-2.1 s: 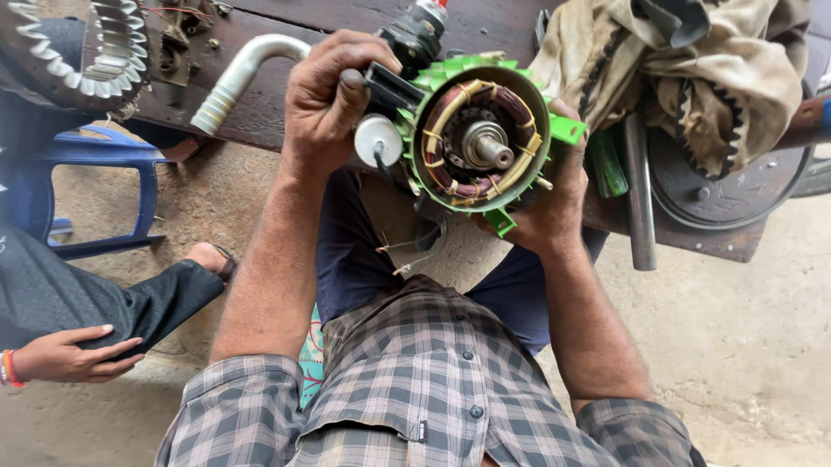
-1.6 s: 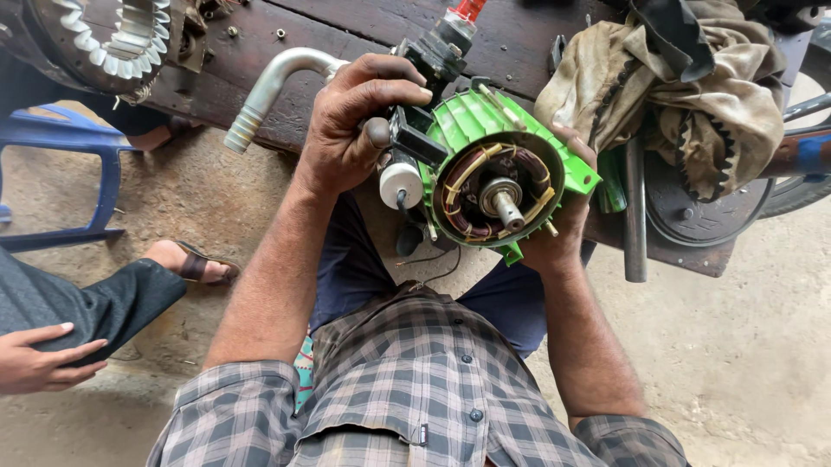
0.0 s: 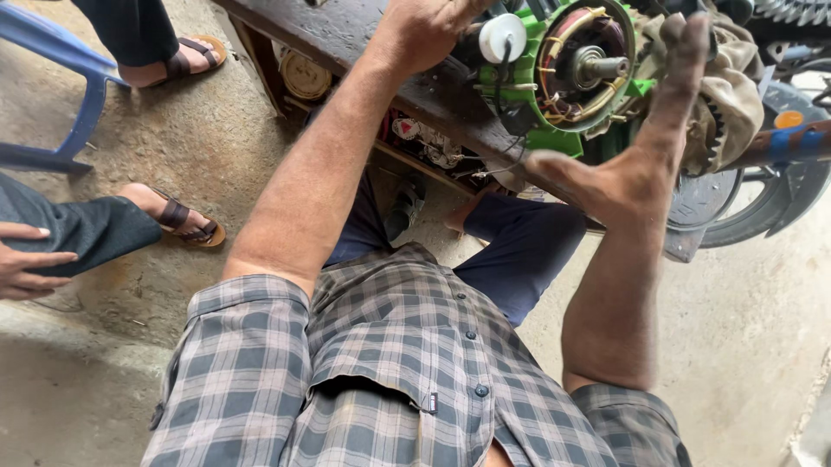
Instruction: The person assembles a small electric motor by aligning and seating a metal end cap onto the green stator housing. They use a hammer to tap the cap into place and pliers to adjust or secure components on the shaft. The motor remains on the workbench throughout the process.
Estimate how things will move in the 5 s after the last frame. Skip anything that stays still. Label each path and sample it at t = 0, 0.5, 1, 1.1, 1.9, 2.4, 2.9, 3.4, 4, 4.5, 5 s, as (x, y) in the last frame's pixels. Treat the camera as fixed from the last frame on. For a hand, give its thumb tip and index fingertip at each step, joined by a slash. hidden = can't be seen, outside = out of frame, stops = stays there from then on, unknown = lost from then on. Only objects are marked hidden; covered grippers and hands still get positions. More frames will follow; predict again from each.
green electric motor: hidden (546, 64) (541, 54) (540, 54) (523, 45) (540, 44) (539, 45) (542, 49) (547, 53) (553, 50) (544, 55)
ball-peen hammer: (628, 156) (628, 156) (628, 156) (628, 156) (628, 156) (633, 95) (732, 136) (713, 129) (762, 81) outside (658, 1)
dirty beige rag: (714, 91) (714, 91) (706, 97) (706, 104) (747, 111) (720, 63) stops
right hand: (533, 171)/(697, 50) (536, 169)/(649, 2) (649, 101)/(675, 84) (626, 99)/(673, 71) (658, 45)/(684, 32) (627, 102)/(666, 71) (710, 144)/(761, 108) (703, 135)/(743, 98) (734, 86)/(799, 42) (664, 6)/outside (628, 14)/outside

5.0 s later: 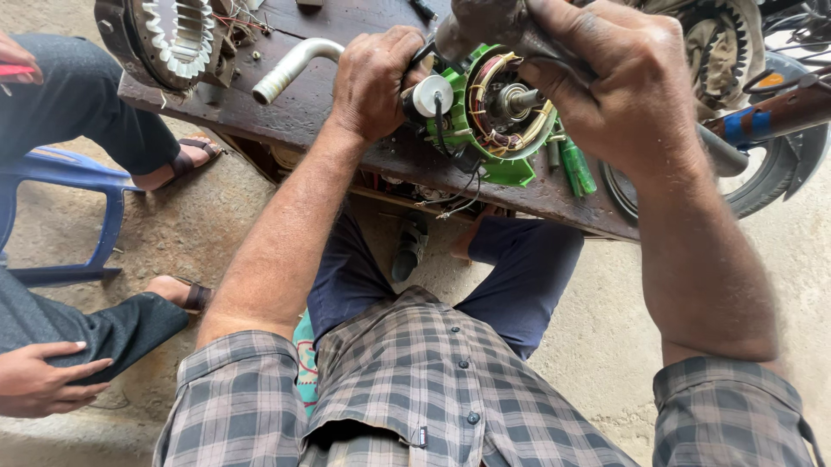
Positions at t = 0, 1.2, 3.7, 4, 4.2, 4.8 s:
ball-peen hammer: (552, 54) (649, 150) (597, 216) (611, 197) (626, 169) (535, 59)
right hand: (530, 70)/(539, 16) (619, 155)/(624, 120) (588, 221)/(593, 192) (596, 207)/(613, 180) (604, 192)/(610, 155) (539, 82)/(543, 23)

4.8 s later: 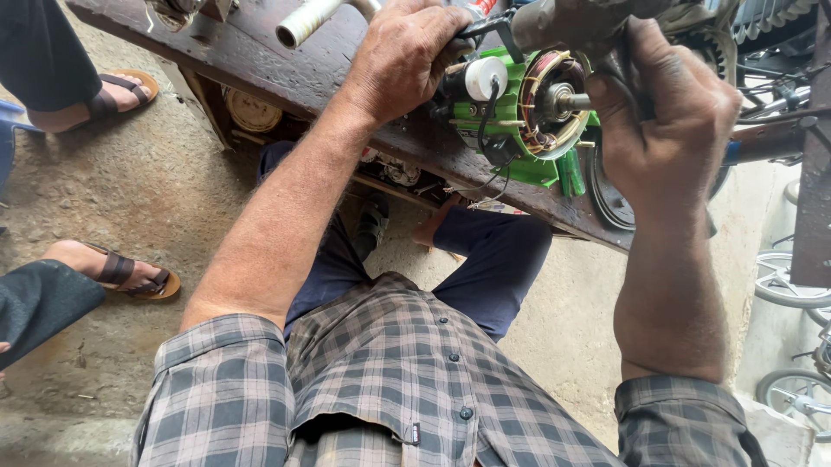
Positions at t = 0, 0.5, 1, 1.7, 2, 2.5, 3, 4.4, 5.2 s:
ball-peen hammer: (617, 62) (634, 52) (632, 60) (614, 62) (679, 53) (729, 57) (602, 179) (604, 140) (629, 148)
left hand: (446, 38)/(468, 16) (460, 43)/(469, 15) (464, 42)/(470, 19) (463, 43)/(470, 18) (463, 44)/(469, 18) (465, 42)/(469, 16) (448, 50)/(458, 5) outside outside
right hand: (606, 86)/(635, 28) (604, 65)/(623, 24) (614, 78)/(636, 27) (614, 87)/(637, 26) (632, 81)/(664, 23) (683, 85)/(719, 40) (588, 167)/(612, 139) (562, 127)/(591, 110) (642, 118)/(671, 93)

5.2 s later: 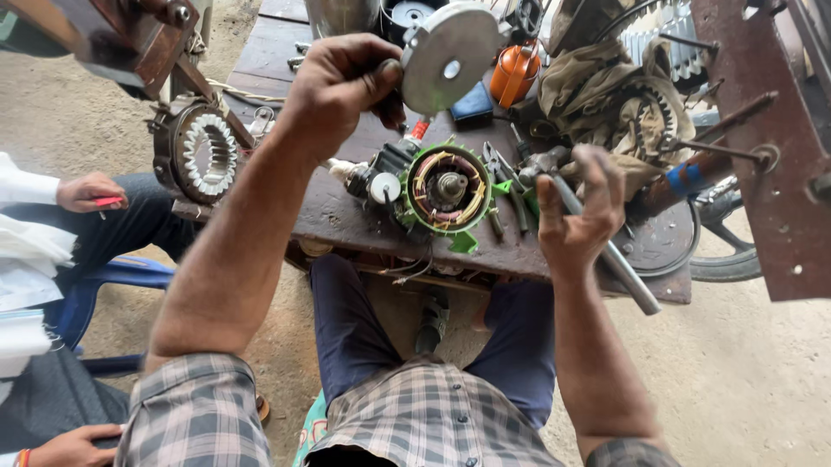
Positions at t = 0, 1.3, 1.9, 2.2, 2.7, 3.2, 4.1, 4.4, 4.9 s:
green electric motor: (432, 185) (432, 185) (430, 198) (428, 198) (427, 198) (419, 199) (417, 195) (411, 199) (409, 195)
round silver end cap: (451, 62) (504, 179) (471, 177) (471, 180) (467, 185) (459, 187) (458, 189) (453, 198) (452, 194)
left hand: (397, 71)/(408, 70) (422, 265)/(376, 179) (438, 259)/(385, 161) (449, 259)/(394, 168) (449, 256)/(407, 178) (440, 265)/(399, 192) (444, 144)/(465, 91) (450, 154)/(464, 96) (439, 143)/(450, 104)
right hand: (545, 179)/(577, 150) (483, 237)/(539, 123) (451, 231)/(478, 128) (444, 232)/(492, 139) (432, 232)/(486, 148) (423, 246)/(486, 151) (426, 237)/(487, 152) (425, 247)/(483, 161) (426, 254)/(478, 161)

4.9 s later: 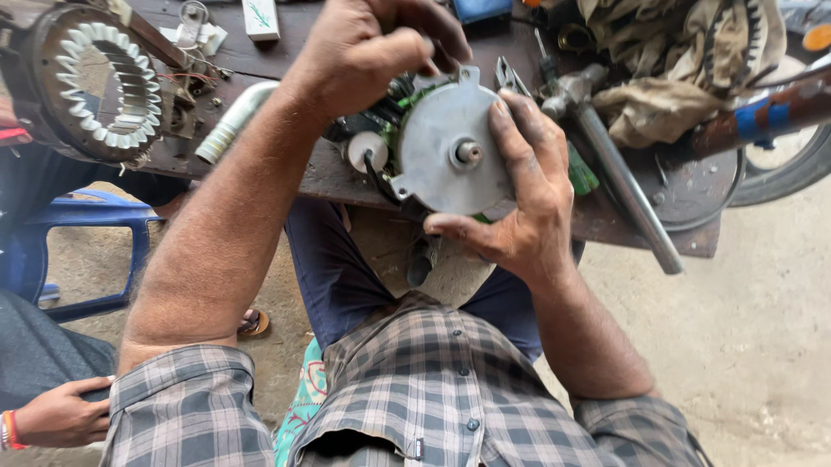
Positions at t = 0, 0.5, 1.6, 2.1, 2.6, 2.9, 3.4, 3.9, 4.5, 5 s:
green electric motor: (400, 143) (441, 148) (447, 155) (410, 158) (413, 149) (409, 151) (407, 143) (406, 139) (413, 151) (431, 144)
left hand: (441, 72)/(458, 8) (453, 212)/(485, 99) (452, 234)/(483, 101) (384, 160)/(384, 144) (411, 182)/(395, 173) (407, 182)/(398, 177) (411, 180)/(397, 172) (415, 190)/(387, 169) (453, 216)/(419, 146) (458, 217)/(415, 138)
right hand: (425, 229)/(497, 102) (510, 194)/(522, 169) (516, 204)/(549, 152) (428, 221)/(465, 110) (440, 215)/(462, 116) (438, 214)/(464, 115) (436, 209)/(462, 111) (424, 218)/(442, 131) (606, 128)/(622, 76) (487, 93)/(467, 94)

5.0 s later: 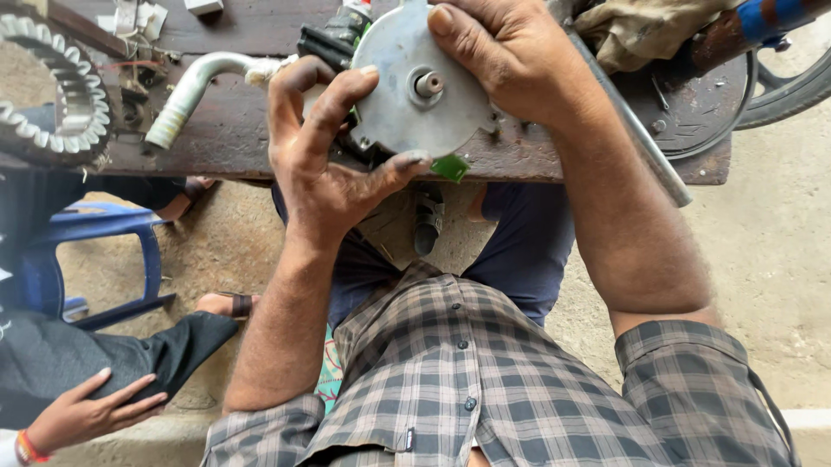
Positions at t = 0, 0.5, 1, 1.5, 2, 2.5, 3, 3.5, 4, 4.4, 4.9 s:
ball-peen hammer: (613, 97) (589, 90) (582, 52) (539, 85) (579, 93) (584, 107) (599, 139) (562, 144) (643, 80) (560, 73) (537, 70)
left hand: (429, 167)/(368, 84) (438, 157)/(370, 76) (451, 147)/(371, 51) (448, 150)/(369, 51) (450, 154)/(372, 56) (449, 157)/(371, 50) (447, 157)/(370, 52) (448, 159)/(377, 55) (449, 153)/(377, 57) stops
right hand: (440, 22)/(423, 28) (554, 47)/(563, 27) (580, 56)/(593, 15) (539, 104)/(563, 36) (569, 120)/(586, 48) (585, 117)/(592, 63) (565, 155)/(567, 94) (569, 160)/(565, 111) (587, 118)/(603, 46) (525, 95)/(532, 29) (535, 89)/(541, 29)

